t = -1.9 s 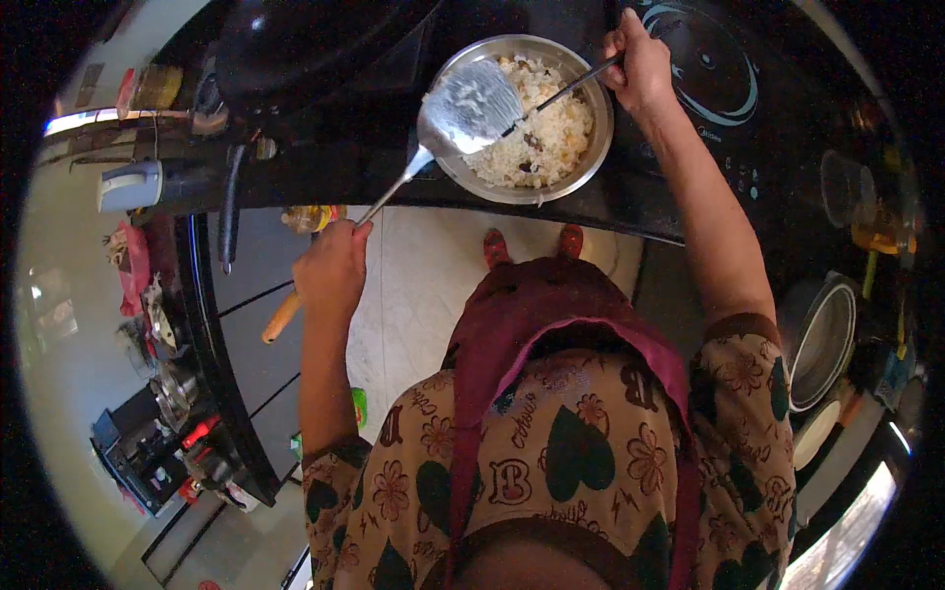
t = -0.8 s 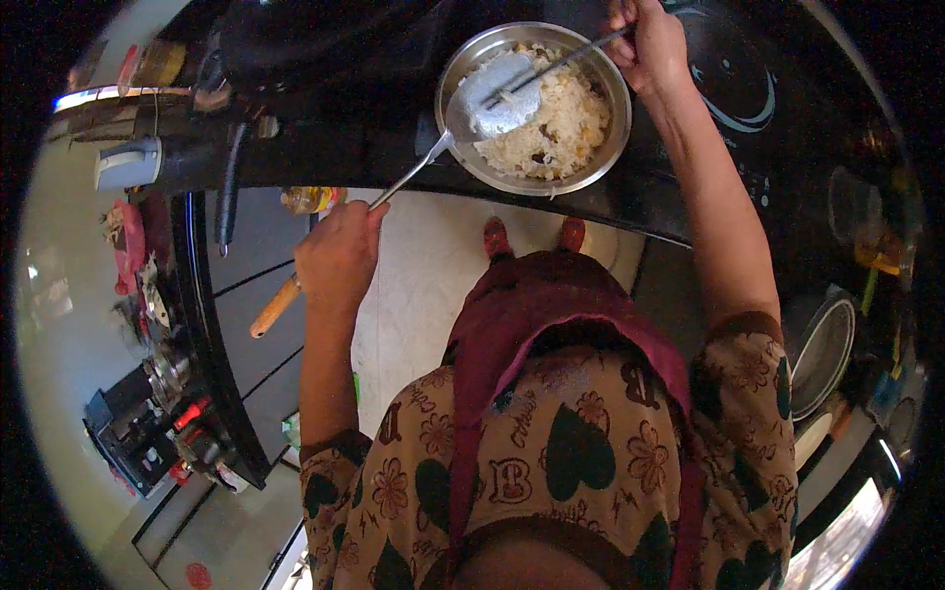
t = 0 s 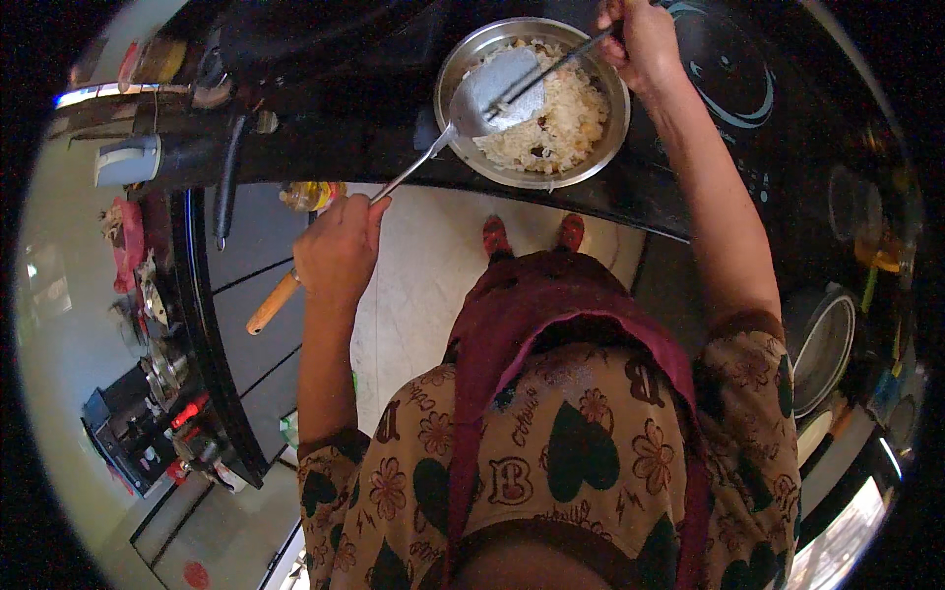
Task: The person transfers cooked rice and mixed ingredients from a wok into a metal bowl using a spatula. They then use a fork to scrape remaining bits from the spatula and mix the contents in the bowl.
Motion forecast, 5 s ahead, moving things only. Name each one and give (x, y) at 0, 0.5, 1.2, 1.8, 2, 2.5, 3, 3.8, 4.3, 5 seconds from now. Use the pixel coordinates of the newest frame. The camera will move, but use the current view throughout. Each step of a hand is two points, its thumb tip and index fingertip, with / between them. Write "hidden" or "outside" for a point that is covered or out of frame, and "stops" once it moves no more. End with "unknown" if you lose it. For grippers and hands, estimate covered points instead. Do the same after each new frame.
metal spatula with wooden handle: (419, 161) (407, 178) (415, 183) (424, 183) (420, 182) (434, 188) (439, 192) (443, 201) (432, 197) (454, 198)
black chopstick: (576, 53) (649, 46) (529, 164) (563, 161) (559, 160) (538, 149) (527, 164) (551, 158) (567, 174) (548, 138)
left hand: (383, 202)/(358, 220) (373, 215)/(349, 235) (376, 217)/(349, 234) (379, 221)/(353, 242) (373, 221)/(355, 246) (396, 231)/(396, 270) (415, 229)/(410, 277) (422, 242)/(416, 288) (411, 234)/(409, 279) (423, 234)/(418, 277)
right hand: outside/(615, 14) (720, 28)/(686, 49) (533, 230)/(566, 216) (550, 228)/(564, 215) (554, 223)/(568, 213) (523, 218)/(543, 206) (507, 226)/(524, 214) (537, 221)/(546, 208) (559, 233)/(564, 214) (563, 222)/(563, 205)

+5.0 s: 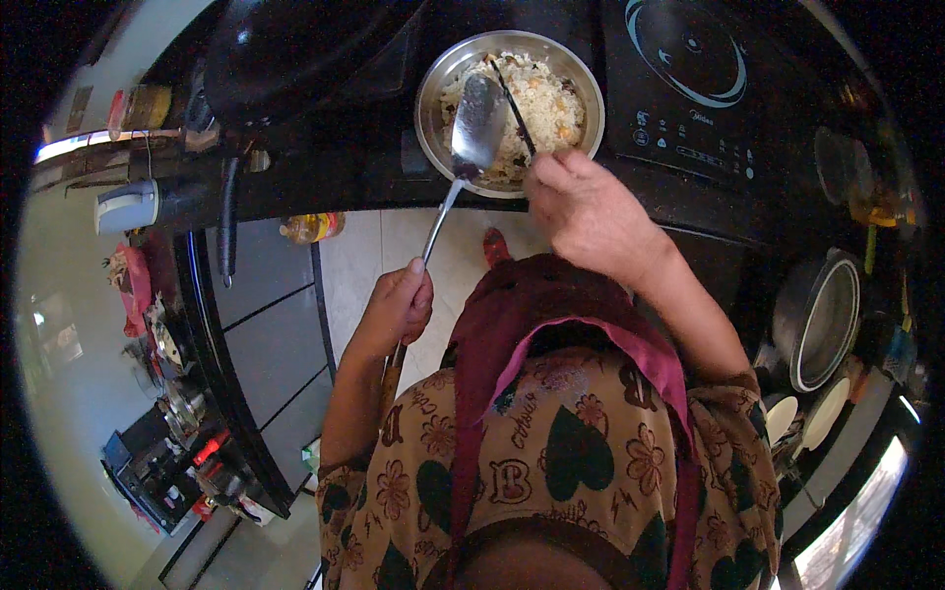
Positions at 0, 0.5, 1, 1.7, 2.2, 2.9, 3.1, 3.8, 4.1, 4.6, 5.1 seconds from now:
metal spatula with wooden handle: (442, 217) (435, 217) (437, 217) (430, 224) (414, 217) (407, 212) (423, 210) (428, 214) (428, 215) (431, 211) (444, 215)
black chopstick: (529, 145) (533, 137) (555, 141) (536, 164) (549, 178) (577, 167) (490, 222) (520, 207) (520, 205) (515, 198) (516, 171)
left hand: (414, 257)/(414, 300) (412, 255)/(414, 299) (417, 254)/(417, 300) (408, 265)/(410, 311) (397, 259)/(400, 306) (391, 248)/(393, 294) (404, 249)/(390, 297) (410, 254)/(397, 304) (418, 257)/(402, 310) (410, 255)/(391, 313) (420, 252)/(398, 314)
right hand: (554, 229)/(552, 212) (542, 186)/(527, 166) (587, 181)/(555, 171) (533, 244)/(533, 217) (537, 266)/(541, 231) (587, 238)/(582, 233) (528, 278)/(510, 250) (542, 265)/(529, 236) (537, 262)/(520, 233) (527, 255)/(512, 225) (528, 248)/(512, 216)

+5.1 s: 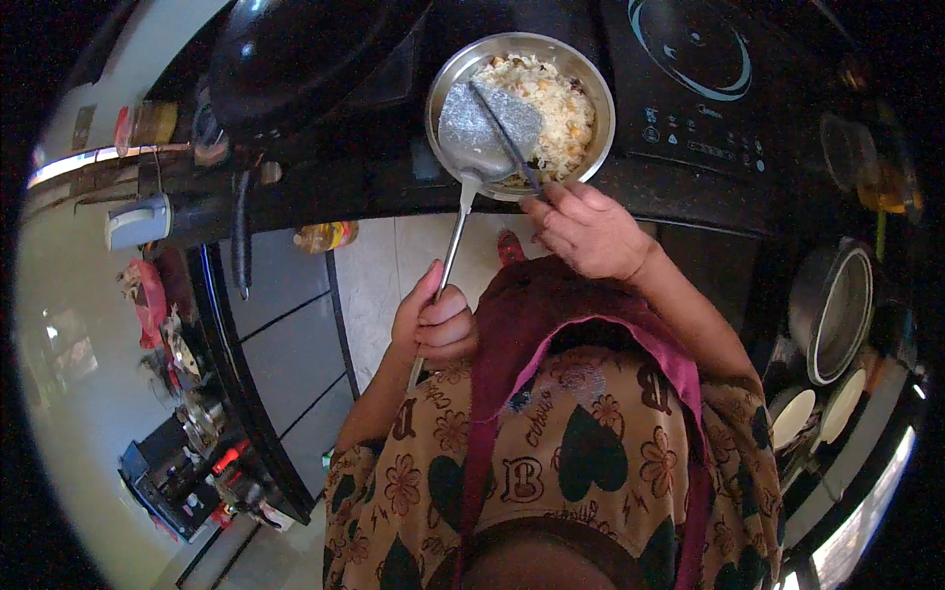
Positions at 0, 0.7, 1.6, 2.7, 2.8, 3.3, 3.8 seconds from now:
metal spatula with wooden handle: (461, 221) (441, 216) (467, 228) (412, 209) (424, 215) (443, 192) (482, 158)
black chopstick: (529, 174) (542, 183) (563, 159) hidden hidden hidden hidden
left hand: (438, 260)/(418, 321) (426, 260)/(413, 318) (443, 269)/(427, 326) (400, 242)/(383, 298) (411, 237)/(389, 291) (426, 219)/(410, 277) (487, 171)/(497, 221)
right hand: (545, 250)/(527, 219) (552, 248)/(551, 230) (592, 207)/(565, 198) (831, 289)/(831, 276) (841, 304)/(845, 300) (850, 333)/(858, 311) (524, 287)/(519, 247)

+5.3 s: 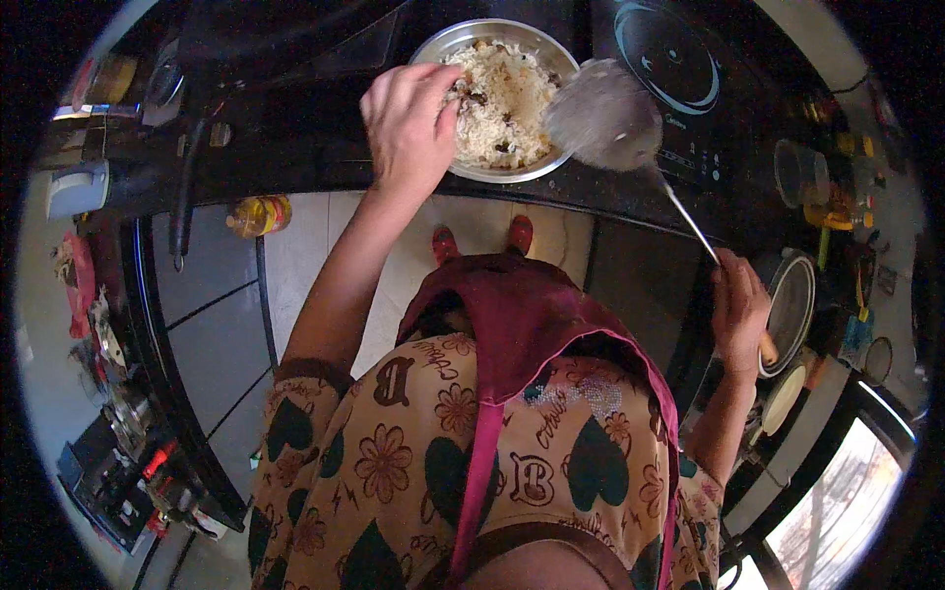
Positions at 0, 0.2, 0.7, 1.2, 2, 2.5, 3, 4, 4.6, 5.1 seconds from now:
metal spatula with wooden handle: (667, 192) (653, 183) (641, 149) (600, 99) (602, 171) (589, 137) (583, 161) (558, 199) (542, 195) (544, 198)
metal bowl of rice: (495, 100) (495, 100) (492, 103) (494, 114) (495, 121) (487, 109) (492, 113) stops
left hand: (451, 106)/(453, 79) (413, 160)/(392, 146) (467, 179)/(466, 177) (437, 181)/(440, 179) (418, 167)/(409, 161) (402, 139)/(397, 128) (412, 142)/(417, 143) (385, 115)/(377, 107) (408, 128)/(417, 134) (409, 129)/(416, 133)
right hand: (719, 269)/(721, 250) (728, 231)/(730, 216) (715, 153)/(709, 134) (668, 109)/(664, 98) (663, 175)/(657, 156) (653, 166)/(653, 158) (639, 205)/(640, 200) (610, 256)/(613, 245) (592, 248)/(597, 238) (594, 253)/(599, 243)

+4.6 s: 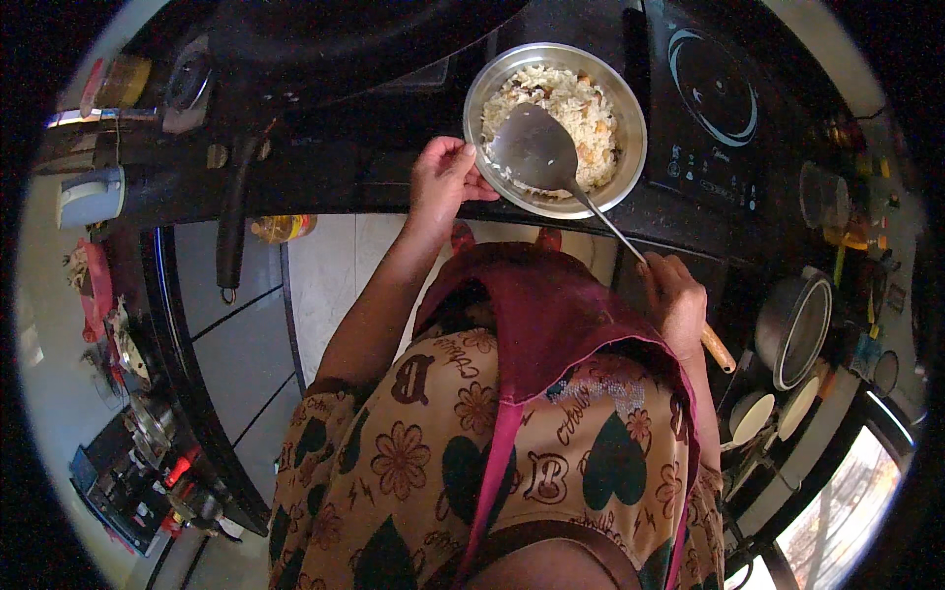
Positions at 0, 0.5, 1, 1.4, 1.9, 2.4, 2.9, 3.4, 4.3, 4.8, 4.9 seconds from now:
metal spatula with wooden handle: (600, 215) (602, 218) (602, 208) (627, 223) (635, 238) (650, 240) (652, 236) (649, 233) (664, 194) (677, 174) (679, 173)
metal bowl of rice: (555, 131) (556, 132) (554, 131) (553, 131) (554, 131) (553, 131) (553, 130) (553, 131) (559, 150) stops
left hand: (469, 142)/(475, 148) (470, 143)/(475, 148) (467, 142)/(471, 148) (465, 143)/(470, 149) (465, 143)/(470, 149) (465, 143)/(470, 149) (465, 144)/(469, 150) (467, 144)/(471, 150) (479, 183)/(483, 190) (476, 153)/(475, 156) (474, 153)/(475, 157)
right hand: (646, 268)/(650, 258) (648, 273)/(653, 263) (648, 267)/(652, 257) (680, 282)/(683, 273) (688, 291)/(696, 278) (715, 285)/(722, 269) (715, 281)/(716, 266) (709, 276)/(714, 261) (716, 259)/(720, 243) (729, 235)/(729, 223) (722, 224)/(722, 213)

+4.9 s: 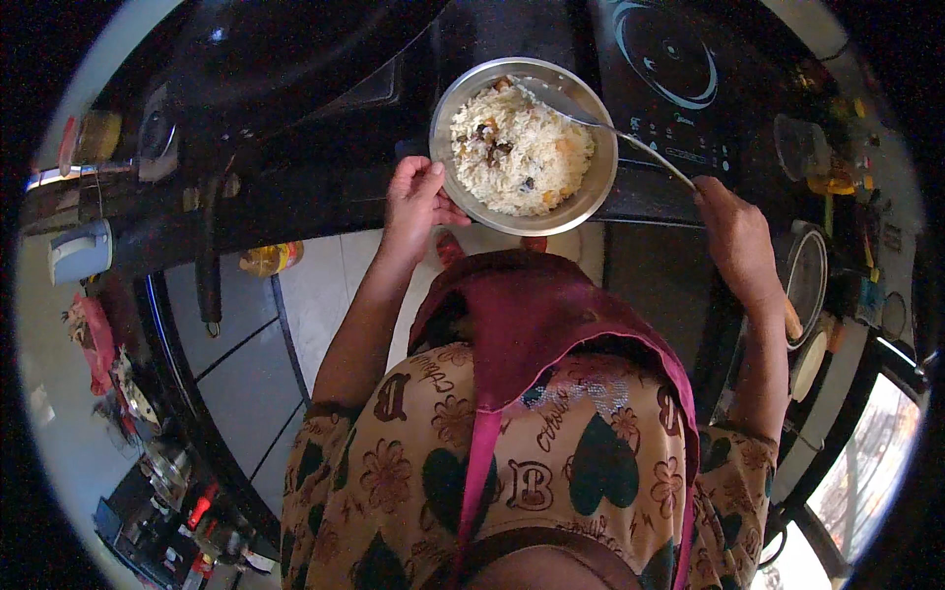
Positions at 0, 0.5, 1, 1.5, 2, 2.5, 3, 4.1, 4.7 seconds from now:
metal spatula with wooden handle: (650, 152) (635, 154) (637, 181) (588, 214) (642, 199) (633, 183) (613, 149) (650, 170) (636, 187)
right hand: (702, 198)/(700, 187) (714, 206)/(697, 172) (702, 267)/(701, 219) (654, 280)/(648, 228) (685, 258)/(687, 240) (683, 241)/(686, 223) (689, 219)/(678, 175) (698, 231)/(698, 216) (672, 251)/(673, 236)

